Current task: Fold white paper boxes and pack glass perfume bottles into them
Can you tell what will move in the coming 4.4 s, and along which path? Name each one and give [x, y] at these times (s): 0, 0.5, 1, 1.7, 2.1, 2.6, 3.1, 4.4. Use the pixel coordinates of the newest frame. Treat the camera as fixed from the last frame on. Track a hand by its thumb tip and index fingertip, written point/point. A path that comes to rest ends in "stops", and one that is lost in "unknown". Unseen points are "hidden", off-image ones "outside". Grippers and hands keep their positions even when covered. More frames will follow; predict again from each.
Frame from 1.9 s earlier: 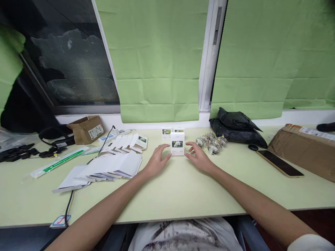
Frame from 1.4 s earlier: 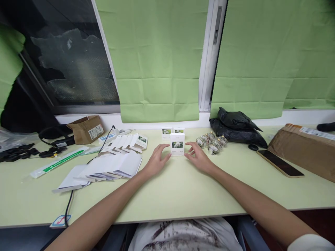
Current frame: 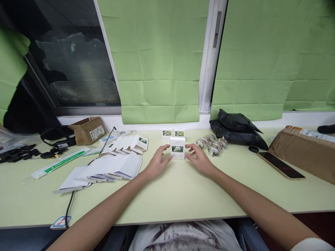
white perfume box with green picture: [177, 149] [175, 151] [176, 154] [179, 152] [179, 152] [179, 152] [179, 151] [185, 144]
left hand: [171, 156]/[170, 146] [171, 155]/[169, 150] [176, 160]/[171, 143] [173, 156]/[171, 147] [173, 157]/[171, 152] [174, 160]/[172, 162] [174, 160]/[172, 157] [174, 163]/[178, 157]
right hand: [187, 155]/[185, 149] [185, 156]/[185, 153] [182, 159]/[181, 153] [186, 154]/[188, 148] [186, 154]/[188, 148] [185, 160]/[188, 159] [186, 157]/[187, 156] [190, 148]/[190, 143]

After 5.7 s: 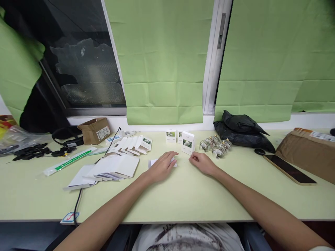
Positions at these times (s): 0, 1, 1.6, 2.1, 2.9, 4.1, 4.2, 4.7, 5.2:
folded white paper sheet: [160, 164] [175, 160] [177, 154] [179, 155] [176, 151] [180, 158] [180, 158] stops
left hand: [175, 161]/[180, 155] [170, 148]/[168, 150] [168, 146]/[172, 147] [178, 157]/[176, 151] [176, 155]/[170, 149] [181, 161]/[182, 154] [181, 161]/[182, 154] [178, 158]/[178, 152] [179, 158]/[177, 152]
right hand: [191, 159]/[192, 162] [182, 168]/[182, 167] [184, 164]/[182, 158] [185, 161]/[184, 162] [188, 159]/[184, 167] [184, 164]/[183, 161] [185, 162]/[184, 161] [187, 158]/[187, 157] [186, 160]/[185, 157]

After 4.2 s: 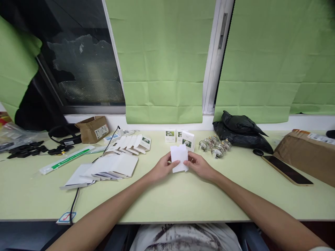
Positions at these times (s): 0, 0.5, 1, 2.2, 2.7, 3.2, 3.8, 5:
folded white paper sheet: [180, 158] [182, 157] [182, 158] [142, 168] stops
white perfume box with green picture: [143, 144] [143, 144] [143, 144] [144, 142] [157, 145] [153, 139] [180, 152] [182, 148]
left hand: [180, 161]/[181, 154] [177, 158]/[177, 152] [178, 158]/[176, 152] [147, 146]/[145, 143] [158, 143]/[153, 143] [159, 140]/[150, 134] [183, 156]/[175, 146] [171, 156]/[176, 147]
right hand: [184, 162]/[183, 161] [186, 158]/[186, 157] [185, 159]/[184, 157] [184, 164]/[185, 168] [184, 164]/[184, 168] [184, 164]/[185, 168] [185, 160]/[187, 149] [189, 159]/[185, 148]

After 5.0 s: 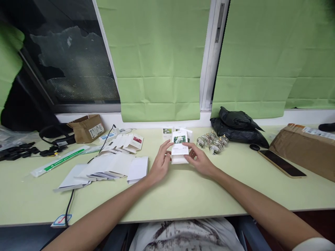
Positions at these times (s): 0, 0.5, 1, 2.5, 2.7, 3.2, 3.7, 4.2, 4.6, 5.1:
left hand: [169, 154]/[174, 144] [177, 160]/[179, 146] [176, 159]/[181, 148] [177, 156]/[179, 146] [177, 155]/[178, 146] [176, 155]/[178, 148] [177, 157]/[180, 147] [178, 158]/[178, 149] [179, 160]/[177, 152] [178, 159]/[179, 144]
right hand: [186, 156]/[183, 145] [191, 153]/[186, 141] [190, 153]/[185, 142] [187, 152]/[185, 141] [187, 153]/[185, 142] [188, 153]/[185, 144] [190, 151]/[186, 142] [187, 154]/[184, 142] [188, 153]/[184, 141] [188, 152]/[186, 137]

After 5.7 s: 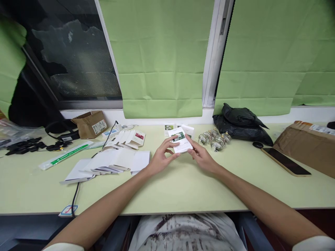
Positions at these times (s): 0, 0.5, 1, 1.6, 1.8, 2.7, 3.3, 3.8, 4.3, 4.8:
folded white paper sheet: [141, 161] [141, 161] [141, 161] [141, 161] [141, 161] [141, 161] [144, 166] [167, 176] [174, 180] [175, 157]
white perfume box with green picture: [180, 140] [180, 140] [176, 141] [181, 146] [180, 150] [163, 138] stops
left hand: [179, 154]/[181, 146] [179, 154]/[181, 146] [174, 146]/[165, 133] [177, 151]/[172, 136] [177, 150]/[172, 137] [162, 142]/[159, 134] [157, 150]/[148, 147] [179, 157]/[173, 158] [181, 175]/[176, 165] [176, 150]/[173, 145]
right hand: [189, 149]/[186, 135] [187, 151]/[184, 140] [185, 155]/[187, 137] [188, 150]/[189, 139] [187, 152]/[188, 140] [187, 151]/[185, 144] [187, 152]/[185, 147] [182, 163]/[184, 166] [182, 162]/[184, 161] [189, 147]/[188, 152]

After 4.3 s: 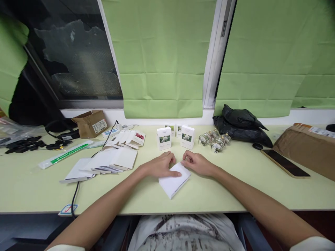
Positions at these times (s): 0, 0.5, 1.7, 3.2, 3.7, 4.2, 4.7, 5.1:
white perfume box with green picture: [187, 137] [187, 137] [187, 137] [182, 136] [177, 143] [178, 138] [181, 146] [181, 147]
folded white paper sheet: [175, 181] [175, 157] [182, 151] [186, 143] [182, 149] [186, 145] [203, 130] [193, 138]
left hand: [181, 175]/[176, 165] [176, 151]/[173, 146] [185, 161]/[178, 144] [176, 152]/[174, 142] [178, 154]/[174, 140] [173, 146]/[170, 139] [173, 152]/[181, 147] [173, 151]/[177, 146]
right hand: [182, 163]/[184, 162] [189, 148]/[188, 153] [185, 153]/[183, 149] [188, 146]/[188, 145] [187, 152]/[185, 151] [190, 146]/[188, 142] [206, 134]/[206, 134] [197, 140]/[197, 140]

